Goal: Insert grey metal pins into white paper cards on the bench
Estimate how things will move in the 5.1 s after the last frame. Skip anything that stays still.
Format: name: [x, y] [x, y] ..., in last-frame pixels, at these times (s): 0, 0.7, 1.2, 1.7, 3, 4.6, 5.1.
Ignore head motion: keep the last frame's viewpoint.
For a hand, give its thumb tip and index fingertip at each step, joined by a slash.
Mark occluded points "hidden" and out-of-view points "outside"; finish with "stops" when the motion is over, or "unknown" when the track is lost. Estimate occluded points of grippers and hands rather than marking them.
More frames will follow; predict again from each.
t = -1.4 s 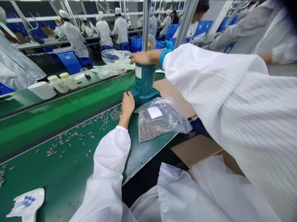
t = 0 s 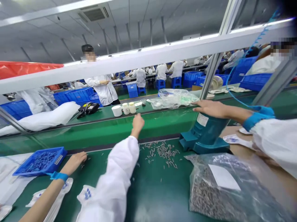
left hand: [146, 119]/[144, 117] [138, 120]/[137, 118] [148, 133]/[149, 134] [166, 152]/[171, 150] [174, 150]/[174, 150] [170, 145]/[173, 146] [180, 118]/[181, 117]
right hand: [193, 108]/[192, 104] [194, 108]/[193, 103] [193, 108]/[191, 104] [192, 108]/[190, 104] [192, 108]/[190, 104] [192, 108]/[191, 104] [193, 101]/[191, 101]

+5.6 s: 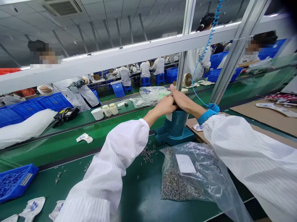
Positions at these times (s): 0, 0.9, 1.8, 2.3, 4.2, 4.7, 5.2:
left hand: [177, 104]/[180, 103] [148, 133]/[149, 133] [161, 111]/[164, 111] [169, 122]/[167, 122] [155, 146]/[156, 136] [153, 144]/[154, 137] [142, 132]/[144, 128]
right hand: [173, 85]/[166, 88] [167, 89]/[163, 95] [171, 87]/[165, 91] [170, 85]/[166, 93] unknown

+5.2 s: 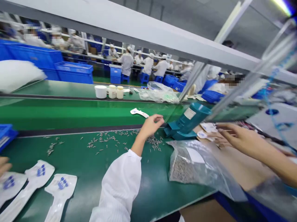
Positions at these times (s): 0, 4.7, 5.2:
left hand: [163, 120]/[163, 118] [271, 214]/[240, 205] outside/[221, 216]

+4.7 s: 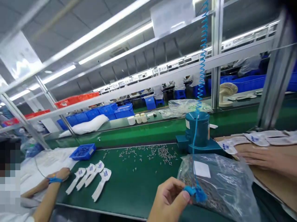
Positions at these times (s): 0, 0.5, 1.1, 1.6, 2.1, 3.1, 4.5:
left hand: [187, 190]/[188, 195] [154, 198]/[160, 189] [159, 193]/[164, 191] [189, 214]/[194, 219] [178, 209]/[177, 187] [165, 182]/[169, 176] [162, 184]/[167, 183]

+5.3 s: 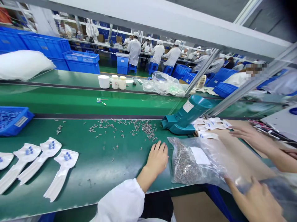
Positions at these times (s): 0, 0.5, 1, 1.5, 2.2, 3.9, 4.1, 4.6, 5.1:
clear plastic bag of grey pins: [202, 163] [218, 158] [199, 156] stops
white curved card with blue inserts: [64, 169] [64, 169] [64, 169] [64, 169] [64, 169] [64, 169] [66, 169] [118, 171] [136, 162]
left hand: [168, 156]/[168, 147] [168, 148]/[169, 149] [154, 142]/[156, 140] [125, 156]/[128, 150] [112, 154]/[114, 149] [63, 185]/[55, 174] [68, 180]/[66, 170] [117, 190]/[115, 176] [138, 178]/[139, 164]
right hand: [224, 173]/[246, 171] [251, 155]/[246, 153] [198, 151]/[192, 148] [151, 168]/[147, 162] [119, 148]/[115, 148] [162, 198]/[158, 170] [135, 152]/[134, 140] [140, 151]/[139, 149] [143, 163]/[139, 158]

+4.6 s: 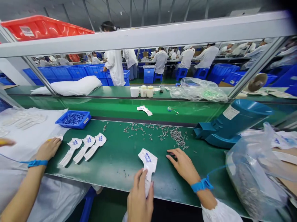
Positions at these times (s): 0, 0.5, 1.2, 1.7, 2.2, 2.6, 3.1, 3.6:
white curved card with blue inserts: [149, 166] [167, 163] [165, 166] [164, 165] [163, 166] [164, 167] [165, 166] [166, 164]
left hand: [148, 183]/[147, 171] [169, 179]/[169, 166] [171, 186]/[166, 163] [173, 189]/[168, 164] [173, 191]/[167, 164] [161, 174]/[159, 162] [151, 165]/[153, 164] [170, 183]/[167, 166]
right hand: [170, 155]/[168, 153] [173, 165]/[169, 160] [169, 171]/[170, 177] [166, 170]/[168, 177] [167, 171]/[168, 175] [167, 169]/[168, 172] [167, 166]/[165, 169] [170, 171]/[170, 176]

